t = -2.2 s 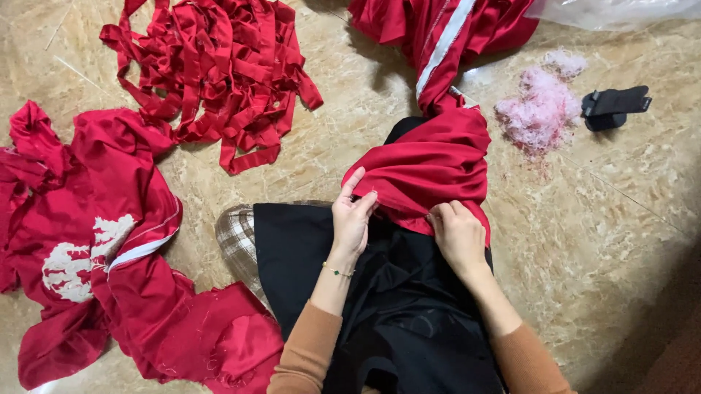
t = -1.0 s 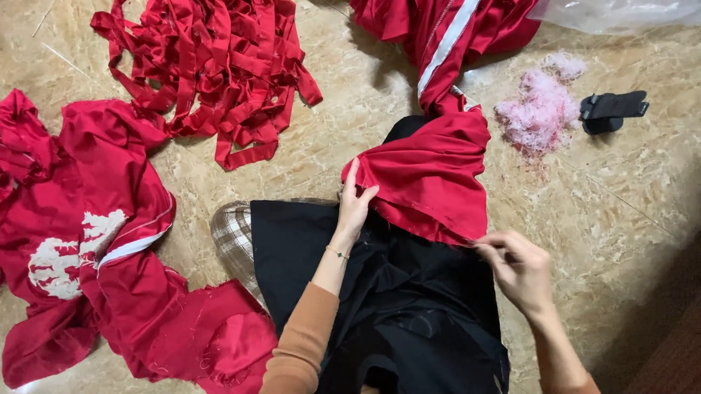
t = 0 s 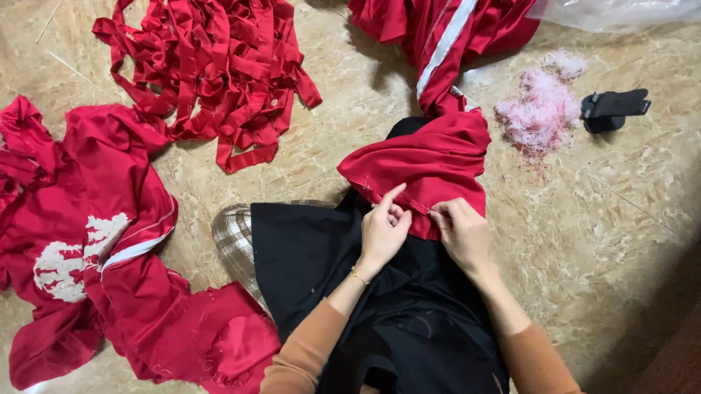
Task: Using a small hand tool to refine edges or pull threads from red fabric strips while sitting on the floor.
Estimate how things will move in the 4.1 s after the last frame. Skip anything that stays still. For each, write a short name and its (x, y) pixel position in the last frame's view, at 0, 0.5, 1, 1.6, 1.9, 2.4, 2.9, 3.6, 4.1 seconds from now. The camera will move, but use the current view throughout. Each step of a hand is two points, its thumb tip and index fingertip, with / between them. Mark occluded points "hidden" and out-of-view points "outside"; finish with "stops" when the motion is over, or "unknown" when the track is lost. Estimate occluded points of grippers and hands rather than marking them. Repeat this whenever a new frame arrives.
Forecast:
red fabric sleeve with white stripe: (435, 148) (434, 148) (437, 145) (440, 144) (439, 143) (425, 174) (340, 143) (320, 175) (345, 206)
small blue seam ripper: hidden (530, 217) (507, 231) (484, 246) hidden hidden hidden hidden hidden
left hand: (408, 215)/(406, 186) (404, 205)/(417, 193) (424, 219)/(438, 189) (412, 195)/(431, 178) (400, 186)/(420, 157) (358, 315)/(365, 330) (329, 89)/(333, 84) (386, 184)/(373, 164) (361, 190)/(360, 185)
right hand: (433, 211)/(435, 210) (505, 197)/(503, 198) (555, 141)/(558, 147) (457, 247)/(466, 235) (524, 193)/(528, 195) (430, 52)/(472, 41) (353, 188)/(346, 168) (367, 221)/(364, 209) (434, 176)/(429, 177)

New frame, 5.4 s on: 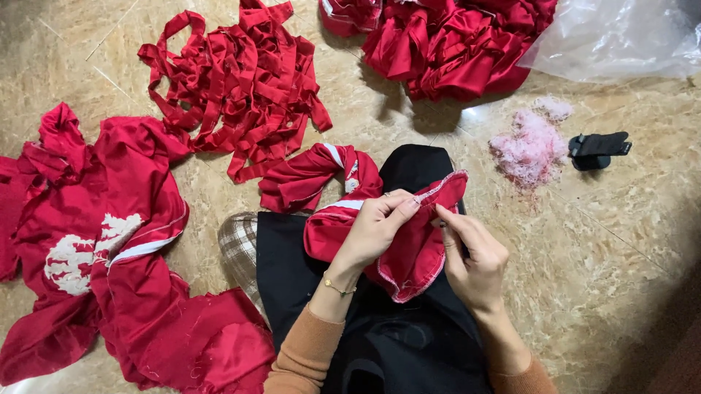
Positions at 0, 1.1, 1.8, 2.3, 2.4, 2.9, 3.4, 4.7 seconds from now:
small blue seam ripper: (441, 227) (451, 227) (445, 229) (454, 234) (452, 232) (449, 235) (448, 235) (455, 233)
left hand: (419, 201)/(431, 211) (438, 222)/(444, 229) (417, 203)/(429, 209) (420, 207)/(431, 218) (422, 209)/(434, 219) (420, 206)/(426, 225) (419, 206)/(419, 230) (420, 204)/(426, 228)

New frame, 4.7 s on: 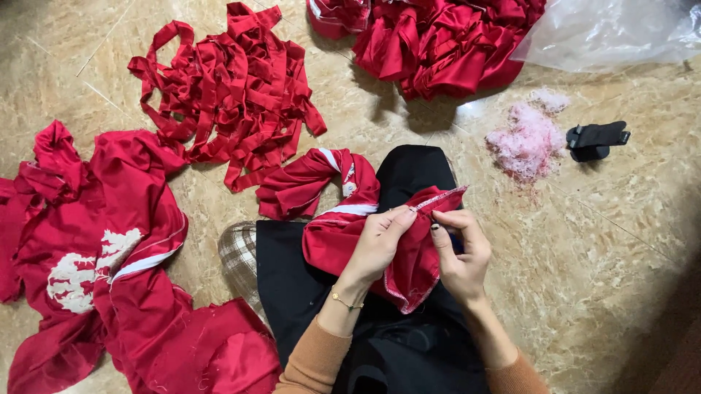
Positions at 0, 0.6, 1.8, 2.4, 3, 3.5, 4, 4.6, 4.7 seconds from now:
red fabric sleeve with white stripe: (346, 228) (345, 228) (348, 210) (346, 210) (346, 212) (354, 217) (352, 215) (350, 214) (346, 212)
small blue seam ripper: (452, 235) (460, 250) hidden (449, 224) (458, 241) (447, 233) (479, 220) (478, 227) (507, 220)
left hand: (416, 208)/(423, 232) (429, 210)/(427, 234) (419, 211)/(420, 220) (426, 214)/(424, 221) (425, 201)/(422, 211) (443, 218)/(431, 211) (436, 212)/(439, 210) (404, 191)/(417, 190) (405, 192)/(410, 189)
right hand: (435, 223)/(434, 213) (451, 243)/(463, 259) (445, 230)/(434, 205) (444, 226)/(436, 200) (435, 227)/(433, 229) (426, 227)/(420, 228) (457, 215)/(455, 204) (455, 227)/(452, 236) (479, 221)/(477, 221)

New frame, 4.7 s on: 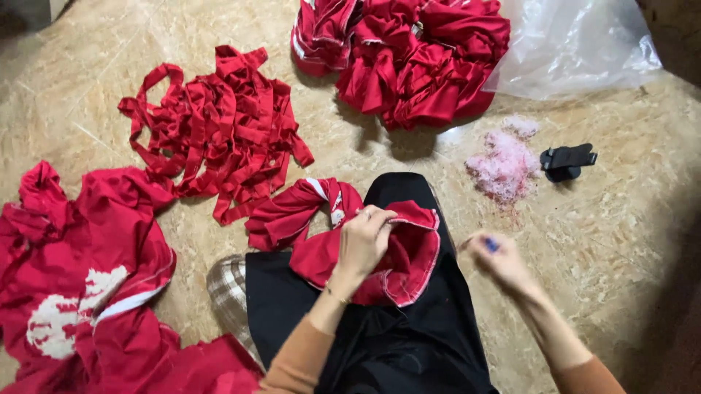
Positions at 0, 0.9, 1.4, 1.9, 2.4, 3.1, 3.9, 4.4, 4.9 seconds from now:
small blue seam ripper: (490, 243) hidden hidden (446, 230) (467, 218) (457, 226) (440, 239) (438, 247) (445, 243)
left hand: (390, 220)/(395, 218) (392, 224)/(403, 222) (394, 224)/(403, 227) (397, 227)/(405, 232) (392, 218)/(398, 223) (405, 251)/(409, 250) (406, 254)/(411, 251) (407, 259)/(410, 254) (403, 237)/(401, 233)
right hand: (463, 245)/(462, 245) (419, 239)/(409, 215) (420, 233)/(409, 210) (427, 222)/(429, 225) (458, 206)/(453, 207) (424, 255)/(411, 234) (440, 238)/(427, 211) (425, 240)/(427, 241) (418, 237)/(421, 246)

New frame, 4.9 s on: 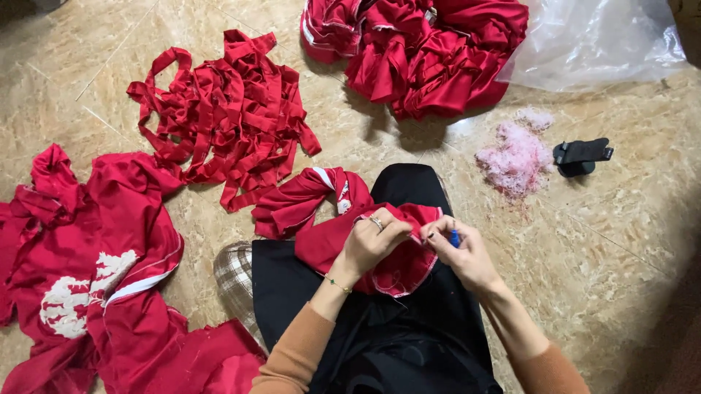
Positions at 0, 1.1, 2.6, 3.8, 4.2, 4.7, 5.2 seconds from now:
small blue seam ripper: (453, 236) hidden (502, 208) hidden (446, 240) (437, 234) (445, 243)
left hand: (411, 229)/(409, 225) (394, 212)/(403, 219) (394, 210)/(395, 206) (407, 242)/(410, 238) (404, 245)/(409, 240) (399, 234)/(403, 233) (377, 205)/(383, 206)
right hand: (427, 230)/(429, 239) (421, 224)/(410, 211) (487, 191)/(487, 198) (426, 239)/(413, 223) (423, 237)/(423, 217) (426, 232)/(428, 230) (419, 242)/(420, 245)

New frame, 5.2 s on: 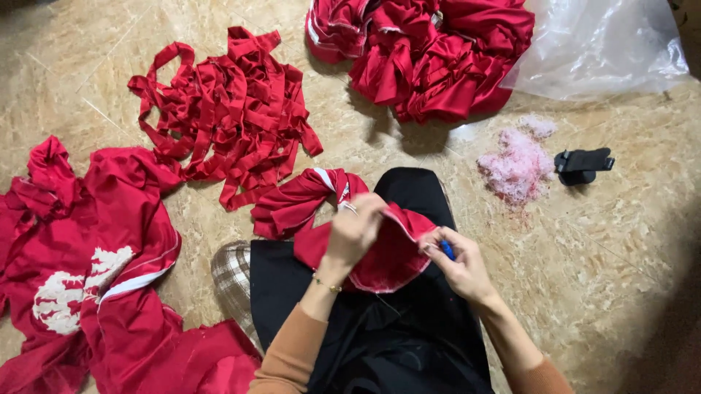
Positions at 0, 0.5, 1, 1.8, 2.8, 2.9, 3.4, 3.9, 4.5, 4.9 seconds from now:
small blue seam ripper: (447, 248) (475, 221) (465, 222) (448, 225) hidden hidden (430, 250) stops
left hand: (380, 208)/(386, 209) (386, 211)/(395, 212) (392, 217)/(403, 216) (396, 223)/(404, 224) (400, 237)/(403, 238) (402, 243)/(408, 244) (403, 242)/(407, 247) (403, 254)/(409, 252) (402, 257)/(410, 255) (398, 259)/(407, 253)
right hand: (422, 247)/(422, 249) (479, 215)/(462, 202) (421, 232)/(411, 216) (426, 216)/(422, 217) (459, 221)/(439, 206) (429, 242)/(412, 220) (424, 251)/(414, 231) (437, 238)/(420, 224) (422, 240)/(409, 227) (417, 246)/(411, 239)

